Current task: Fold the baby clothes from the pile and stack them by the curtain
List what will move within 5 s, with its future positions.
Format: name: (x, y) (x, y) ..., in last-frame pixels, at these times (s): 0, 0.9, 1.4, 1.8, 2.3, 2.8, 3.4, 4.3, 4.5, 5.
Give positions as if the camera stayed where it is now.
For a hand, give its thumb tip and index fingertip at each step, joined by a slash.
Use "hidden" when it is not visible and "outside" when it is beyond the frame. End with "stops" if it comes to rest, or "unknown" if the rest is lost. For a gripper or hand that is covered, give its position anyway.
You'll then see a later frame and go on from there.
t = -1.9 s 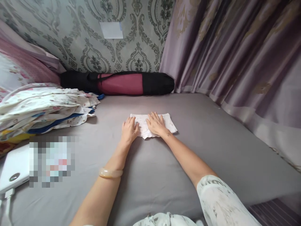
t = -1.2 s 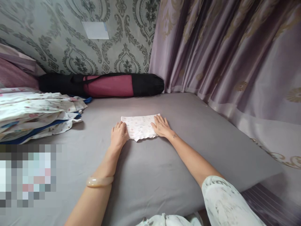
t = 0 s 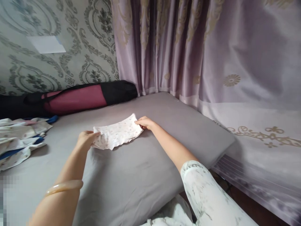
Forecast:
folded white baby garment with pastel print: (118, 133) (183, 116) (186, 118) (185, 118) (185, 119) (185, 119) (190, 118) stops
left hand: (100, 134)/(98, 133) (171, 119)/(169, 115) (177, 122)/(175, 119) (178, 125)/(176, 121) (177, 126)/(176, 122) (177, 127)/(179, 127) (156, 137)/(158, 133) (105, 147)/(100, 139) (108, 146)/(103, 140) (105, 147)/(100, 138)
right hand: (134, 124)/(137, 125) (193, 101)/(195, 100) (195, 110)/(194, 108) (189, 114)/(193, 110) (190, 114)/(194, 112) (189, 114)/(191, 113) (171, 121)/(170, 117) (171, 121)/(170, 117) (164, 117)/(165, 113) (117, 134)/(117, 128)

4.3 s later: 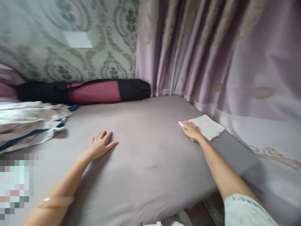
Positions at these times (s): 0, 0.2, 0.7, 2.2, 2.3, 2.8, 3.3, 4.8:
white long-sleeved printed baby shirt: (26, 112) (26, 112) (26, 112) (6, 116) (8, 115) (69, 115) (107, 125) (141, 130)
left hand: (114, 142)/(111, 133) (117, 142)/(113, 134) (115, 141)/(110, 132) outside outside (40, 87)/(43, 90) (105, 105)/(108, 106) (133, 116)/(133, 119)
right hand: (182, 127)/(181, 123) (175, 122)/(177, 118) (127, 131)/(127, 125) unknown

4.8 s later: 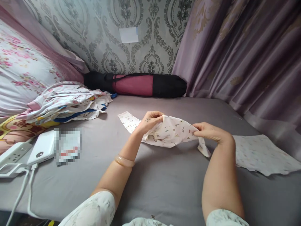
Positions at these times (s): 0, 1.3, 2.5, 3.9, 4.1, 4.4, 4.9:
white long-sleeved printed baby shirt: (168, 132) (166, 131) (162, 129) (167, 97) (164, 110) (165, 110) (162, 106)
left hand: (167, 117)/(165, 119) (153, 129)/(155, 126) (148, 113)/(146, 116) (137, 75)/(136, 78) (143, 78)/(138, 80) (143, 73)/(140, 76) (140, 77)/(140, 79)
right hand: (190, 131)/(187, 132) (180, 114)/(180, 117) (182, 120)/(183, 123) unknown

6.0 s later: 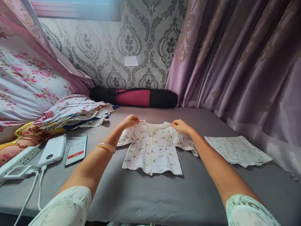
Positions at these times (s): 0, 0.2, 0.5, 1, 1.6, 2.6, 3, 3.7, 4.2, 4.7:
white long-sleeved printed baby shirt: (152, 148) (152, 149) (152, 146) (152, 139) (152, 137) (152, 136) stops
left hand: (140, 121)/(139, 123) (139, 123)/(140, 125) (140, 122)/(140, 124) (141, 118)/(141, 119) (143, 118)/(142, 120) (145, 117)/(146, 115) (162, 122)/(165, 122) (169, 125)/(170, 122) stops
right hand: (170, 124)/(172, 128) (170, 126)/(170, 129) (169, 125)/(169, 127) (167, 122)/(168, 123) (164, 119)/(165, 121) (173, 117)/(172, 118) (189, 129)/(193, 135) (193, 130)/(192, 127) (188, 132)/(192, 134) (194, 128)/(196, 128)

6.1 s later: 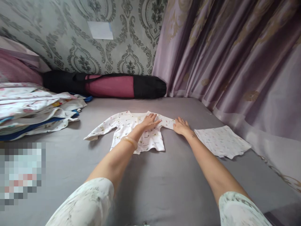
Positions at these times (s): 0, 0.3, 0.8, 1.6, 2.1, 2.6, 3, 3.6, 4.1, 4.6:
left hand: (160, 121)/(157, 116) (131, 122)/(130, 117) (105, 129)/(97, 122) (97, 136)/(95, 133) (84, 125)/(89, 119) unknown
right hand: (172, 122)/(173, 117) (143, 117)/(147, 112) (143, 116)/(148, 111) (120, 117)/(124, 112) (120, 117)/(124, 112) (119, 117)/(122, 112) stops

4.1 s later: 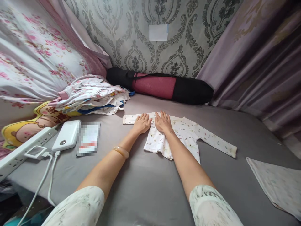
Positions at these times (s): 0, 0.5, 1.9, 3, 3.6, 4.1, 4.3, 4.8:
left hand: (150, 120)/(148, 115) (132, 118)/(131, 113) (151, 143)/(145, 143) (194, 149)/(195, 146) (211, 168)/(203, 150) (191, 163)/(190, 163) (155, 129)/(152, 128) (151, 129)/(151, 125)
right hand: (156, 118)/(156, 113) (156, 118)/(156, 113) (196, 156)/(198, 160) (206, 137)/(199, 134) (189, 134)/(186, 127) (180, 136)/(181, 128) (173, 142)/(175, 132) (170, 145)/(173, 133)

